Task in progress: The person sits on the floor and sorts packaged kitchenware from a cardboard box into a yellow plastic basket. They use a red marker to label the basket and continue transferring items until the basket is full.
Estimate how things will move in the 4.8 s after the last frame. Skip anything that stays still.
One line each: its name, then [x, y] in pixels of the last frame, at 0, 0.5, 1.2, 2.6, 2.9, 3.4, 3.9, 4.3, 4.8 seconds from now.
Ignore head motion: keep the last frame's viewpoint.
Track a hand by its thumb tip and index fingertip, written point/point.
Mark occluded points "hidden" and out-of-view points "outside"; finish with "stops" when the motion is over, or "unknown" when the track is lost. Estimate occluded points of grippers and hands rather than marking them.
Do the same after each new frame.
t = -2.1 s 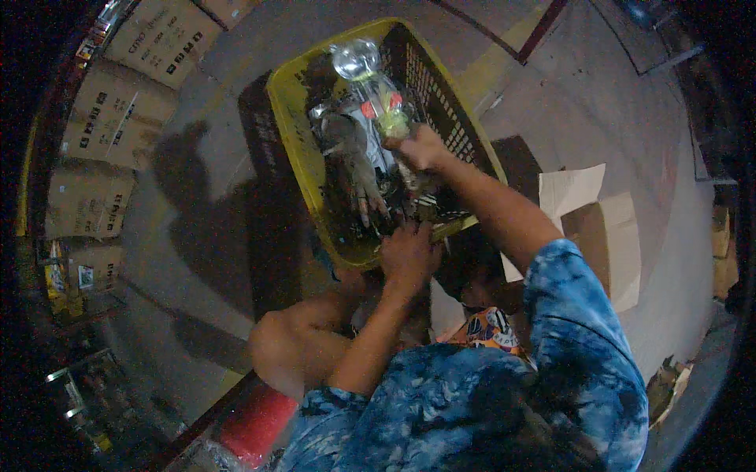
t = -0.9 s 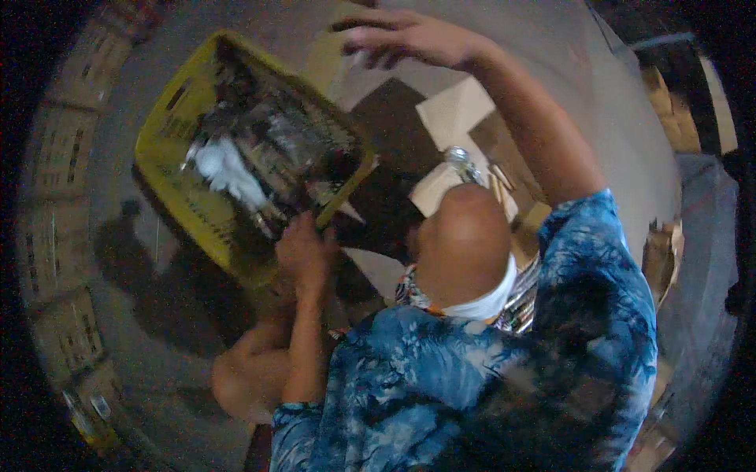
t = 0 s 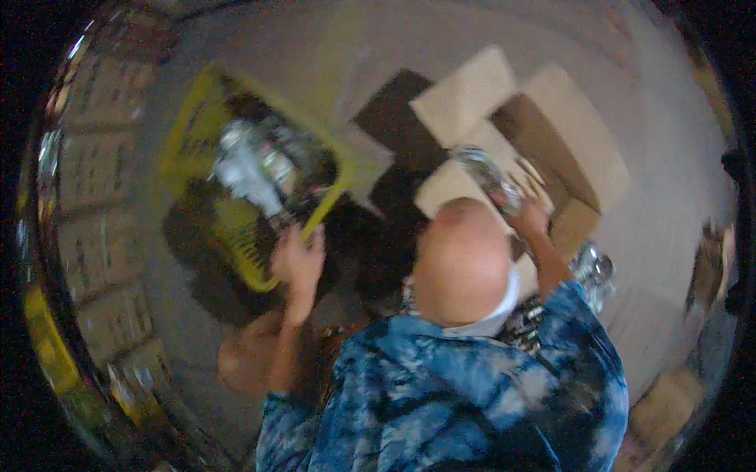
yellow plastic basket: [254, 175] [259, 162] [259, 165] [257, 174] [256, 173] [256, 174] [255, 170] [256, 153] [262, 159]
wooden-handled ladle pack with red label: [491, 181] [527, 104] [283, 109] [276, 117] stops
bunch of short wooden sticks: [529, 177] hidden hidden [521, 173] [518, 176] [519, 177] [522, 169] [367, 95] [305, 212]
left hand: [317, 228]/[298, 230] [334, 218]/[318, 214] [346, 234]/[328, 221] [301, 233]/[284, 226] [298, 235]/[282, 227] [297, 236]/[282, 231] [301, 235]/[285, 226] [317, 217]/[303, 212] [340, 221]/[320, 209]
right hand: [512, 215]/[522, 199] [539, 172]/[549, 142] [292, 138]/[296, 116] [509, 193]/[536, 168] [504, 191]/[527, 175] [504, 189]/[531, 178] [502, 189]/[514, 179] [377, 157]/[355, 107] [317, 207]/[306, 195]

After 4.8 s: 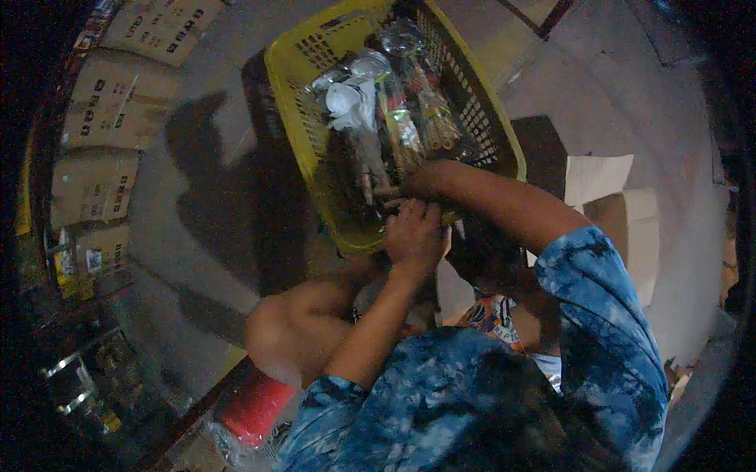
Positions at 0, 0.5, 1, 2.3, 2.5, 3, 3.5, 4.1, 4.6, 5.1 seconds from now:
yellow plastic basket: [392, 120] [383, 125] [412, 120] [404, 117] [408, 116] [410, 118] [410, 117] [402, 120] [402, 108] [407, 112]
open cardboard box: [608, 218] [608, 218] [570, 226] [601, 241] [601, 241] [601, 241] [601, 241] [601, 241] [606, 227] [684, 339]
small round metal disc: hidden hidden [553, 246] [574, 246] [613, 239] [626, 250] [613, 247] [615, 241] [615, 241] hidden
left hand: [447, 228]/[433, 206] [416, 201]/[403, 187] [423, 181]/[407, 167] [414, 200]/[398, 181] [417, 198]/[400, 179] [421, 197]/[401, 174] [422, 199]/[403, 175] [414, 199]/[396, 175] [412, 189]/[396, 169] [417, 186]/[402, 169]
right hand: [414, 198]/[403, 179] [661, 238]/[668, 219] [562, 305]/[552, 304] [569, 246]/[571, 242] [598, 248]/[604, 243] [612, 250]/[615, 248] [603, 245]/[601, 244] [590, 301]/[602, 309] [569, 283]/[570, 284] [654, 346]/[651, 339]

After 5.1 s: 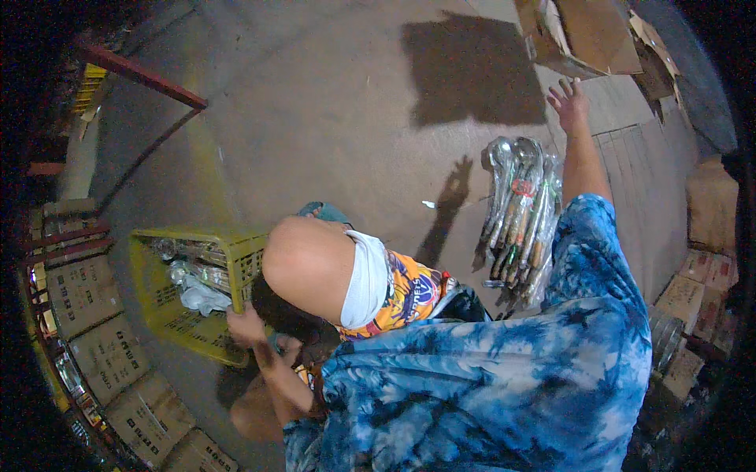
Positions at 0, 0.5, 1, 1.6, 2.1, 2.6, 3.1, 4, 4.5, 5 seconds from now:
yellow plastic basket: [195, 289] [189, 293] [201, 289] [190, 290] [190, 306] [191, 308] [189, 306] [208, 322] [203, 323] [197, 322]
large ladle pack with red label: [521, 195] [521, 194] [515, 189] [131, 252] [212, 316] [167, 313] [201, 298] [209, 330] stops
plastic-wrapped bundle of steel ladles: [496, 195] [496, 195] [496, 195] [496, 195] [496, 195] [496, 195] [496, 195] [496, 195] [501, 211] [495, 204]
left hand: [244, 302]/[232, 304] [241, 305]/[230, 308] [248, 296]/[239, 301] [266, 297]/[246, 296] [267, 304]/[248, 303] [265, 305]/[247, 304] [268, 306]/[254, 305] [261, 330]/[244, 331] [249, 333]/[227, 331] [249, 340]/[227, 337]
right hand: [575, 81]/[568, 80] [507, 214]/[524, 213] [500, 211]/[506, 207] [230, 194]/[188, 161] [232, 255]/[218, 255] [196, 267]/[186, 260] [253, 308]/[242, 289] [522, 145]/[531, 143] [487, 242]/[500, 245] [477, 241]/[484, 234]

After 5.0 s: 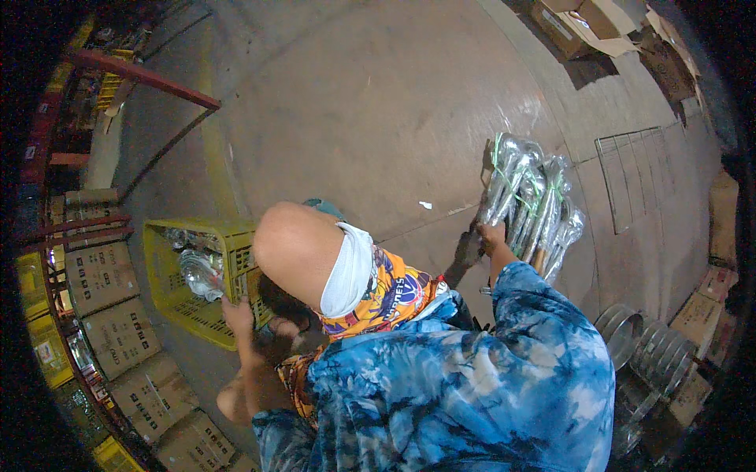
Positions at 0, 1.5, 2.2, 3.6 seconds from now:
yellow plastic basket: [201, 277] [210, 266] [195, 282] [195, 282]
plastic-wrapped bundle of steel ladles: [501, 191] [300, 52] [118, 222] [213, 285]
left hand: [243, 296]/[225, 293] [264, 278]/[246, 276] [139, 265]/[163, 212] [226, 277]/[228, 279]
right hand: [480, 226]/[488, 221] [424, 126]/[417, 89] [122, 269]/[120, 243] [254, 302]/[240, 285]

